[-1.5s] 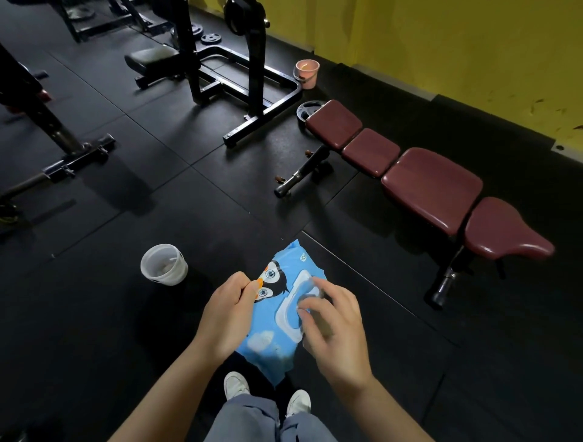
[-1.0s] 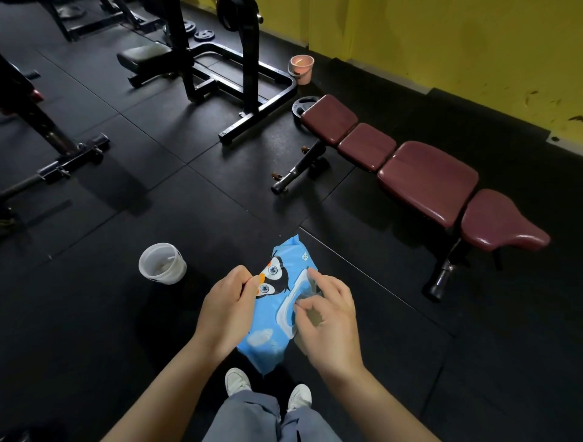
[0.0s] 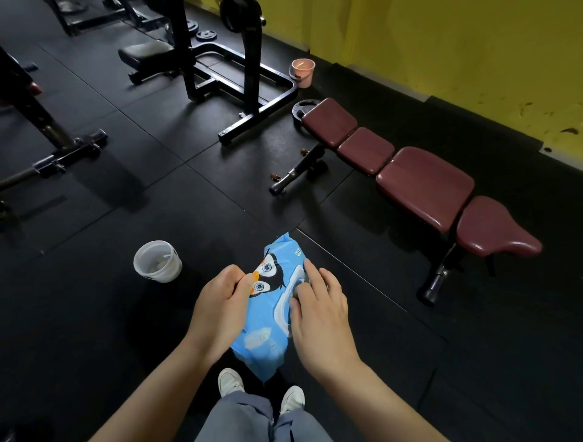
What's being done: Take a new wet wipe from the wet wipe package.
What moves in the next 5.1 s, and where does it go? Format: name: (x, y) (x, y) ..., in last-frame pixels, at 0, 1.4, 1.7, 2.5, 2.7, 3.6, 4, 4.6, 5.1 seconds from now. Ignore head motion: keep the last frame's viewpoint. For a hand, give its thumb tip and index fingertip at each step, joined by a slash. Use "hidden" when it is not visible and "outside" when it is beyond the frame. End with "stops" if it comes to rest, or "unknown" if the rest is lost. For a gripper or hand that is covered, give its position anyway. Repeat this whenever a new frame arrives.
blue penguin wet wipe package: (269, 304) (272, 300) (272, 300) (233, 288) (240, 290) (243, 287) (244, 289) (243, 308) (243, 308)
white wet wipe: hidden (282, 294) (279, 286) (275, 309) (260, 313) (256, 314) (256, 304) (272, 281) (258, 220)
left hand: (252, 272)/(241, 295) (227, 269)/(218, 291) (223, 269)/(214, 291) (186, 260)/(184, 279) (191, 261)/(194, 275) (191, 262)/(194, 278) (195, 266)/(193, 283) (206, 283)/(205, 276) (251, 219)/(256, 206)
right hand: (296, 294)/(292, 293) (282, 284)/(280, 301) (284, 286)/(277, 295) (264, 279)/(252, 248) (248, 303)/(232, 261) (252, 305)/(232, 271) (242, 296)/(239, 267) (277, 265)/(277, 257) (266, 213)/(264, 212)

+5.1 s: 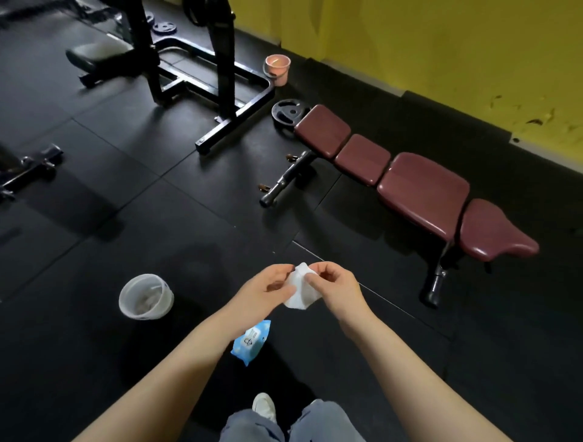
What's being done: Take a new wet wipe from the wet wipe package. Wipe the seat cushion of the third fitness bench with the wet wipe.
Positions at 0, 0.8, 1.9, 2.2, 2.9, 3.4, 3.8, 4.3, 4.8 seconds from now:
white wet wipe: (302, 286) (364, 170) (334, 90) (341, 101) (329, 93) (300, 121) (313, 110) (303, 129) (309, 128)
left hand: (293, 286)/(296, 269) (346, 163)/(343, 151) (329, 84)/(332, 86) (323, 95)/(325, 97) (296, 124)/(300, 121) (290, 126)/(293, 122) (285, 127)/(288, 124) (290, 122)/(293, 118) (291, 119)/(295, 114)
right hand: (310, 276)/(306, 274) (370, 171)/(370, 171) (334, 86)/(331, 86) (345, 99)/(342, 99) (331, 90)/(327, 92) (303, 125)/(295, 123) (314, 112)/(310, 116) (308, 136)/(299, 130) (317, 128)/(312, 129)

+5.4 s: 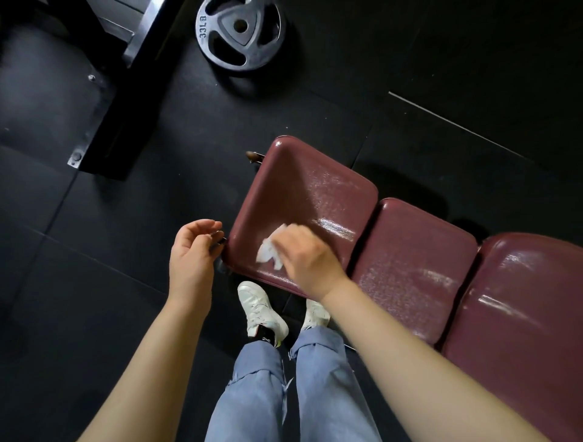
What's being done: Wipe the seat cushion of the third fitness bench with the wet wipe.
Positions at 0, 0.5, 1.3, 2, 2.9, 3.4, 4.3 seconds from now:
white wet wipe: (271, 248) (277, 214) (302, 242) (301, 270) (324, 266) (373, 180) (324, 292)
left hand: (208, 240)/(216, 224) (221, 239)/(235, 218) (230, 244)/(237, 214) (232, 241)/(238, 214) (232, 238)/(237, 214) (227, 242)/(237, 216) (209, 245)/(236, 230)
right hand: (283, 244)/(274, 243) (288, 215)/(271, 214) (310, 257)/(302, 251) (314, 280)/(305, 275) (334, 274)/(327, 272) (381, 189)/(380, 180) (336, 308)/(332, 303)

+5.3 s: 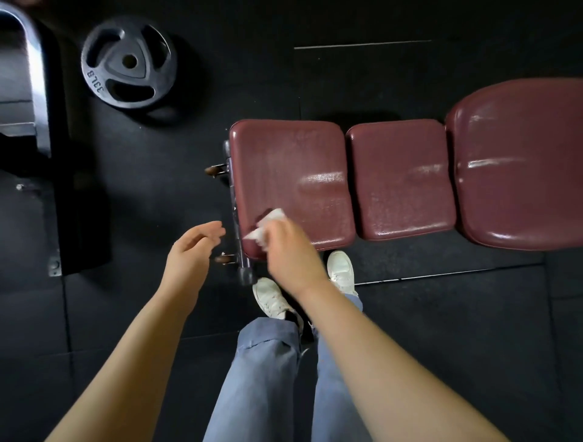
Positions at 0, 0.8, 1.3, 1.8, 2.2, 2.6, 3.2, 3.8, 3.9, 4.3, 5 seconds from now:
white wet wipe: (265, 228) (304, 188) (340, 179) (338, 152) (310, 137) (256, 142) (253, 114) (342, 123) (346, 128) (402, 150) (361, 136)
left hand: (212, 240)/(225, 224) (224, 222)/(236, 204) (216, 232)/(227, 208) (215, 225)/(229, 203) (214, 222)/(226, 200) (217, 220)/(230, 198) (212, 223)/(225, 199) (218, 217)/(237, 186) (219, 213)/(239, 181) (290, 215)/(301, 189) (352, 224)/(353, 200)
right hand: (272, 237)/(264, 238) (300, 199)/(291, 193) (356, 188)/(351, 182) (344, 163)/(337, 160) (310, 149)/(301, 150) (265, 155)/(256, 153) (267, 132)/(261, 125) (349, 143)/(356, 127) (355, 137)/(357, 133) (420, 147)/(415, 146) (374, 135)/(368, 130)

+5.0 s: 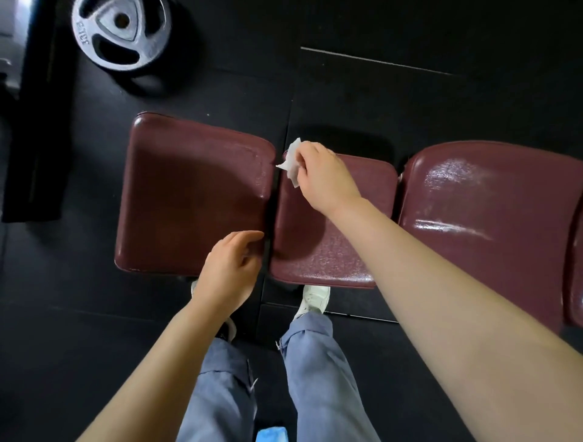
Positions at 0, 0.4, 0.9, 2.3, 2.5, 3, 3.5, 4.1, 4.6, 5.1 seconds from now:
white wet wipe: (291, 162) (286, 181) (306, 164) (308, 210) (307, 272) (320, 281) (335, 197) (360, 158) (371, 164) (354, 260)
left hand: (247, 259)/(261, 232) (249, 249)/(260, 224) (256, 261)/(269, 236) (267, 284)/(266, 255) (269, 282)/(268, 256) (274, 282)/(272, 260) (280, 285)/(275, 263) (281, 273)/(273, 262) (276, 276)/(272, 256) (275, 281)/(272, 258)
right hand: (306, 164)/(302, 157) (299, 192)/(290, 195) (321, 170)/(309, 175) (332, 221)/(323, 223) (336, 270)/(324, 273) (350, 289)/(337, 289) (360, 216)/(349, 212) (379, 172)/(374, 167) (392, 170)/(389, 164) (371, 277)/(365, 268)

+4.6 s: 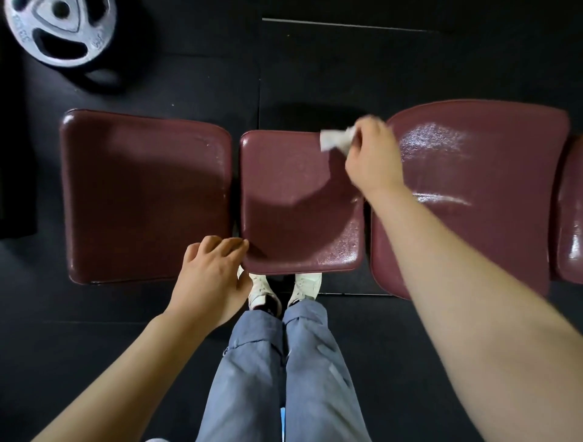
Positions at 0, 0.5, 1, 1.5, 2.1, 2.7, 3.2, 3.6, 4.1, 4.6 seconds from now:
white wet wipe: (337, 139) (329, 244) (349, 163) (349, 249) (230, 152) (233, 163) (230, 188) (291, 179) (293, 183) (286, 199)
left hand: (244, 271)/(242, 250) (245, 277)/(242, 252) (243, 273)/(243, 248) (237, 278)/(241, 249) (231, 268)/(235, 239) (219, 280)/(227, 250) (220, 280)/(232, 253) (216, 288)/(230, 257) (218, 291)/(231, 258) (217, 297)/(233, 258)
right hand: (359, 144)/(356, 138) (348, 259)/(341, 251) (365, 180)/(360, 175) (365, 265)/(361, 258) (239, 163)/(234, 162) (244, 184)/(232, 178) (245, 211)/(230, 201) (297, 205)/(291, 198) (299, 211)/(292, 201) (296, 227)/(288, 213)

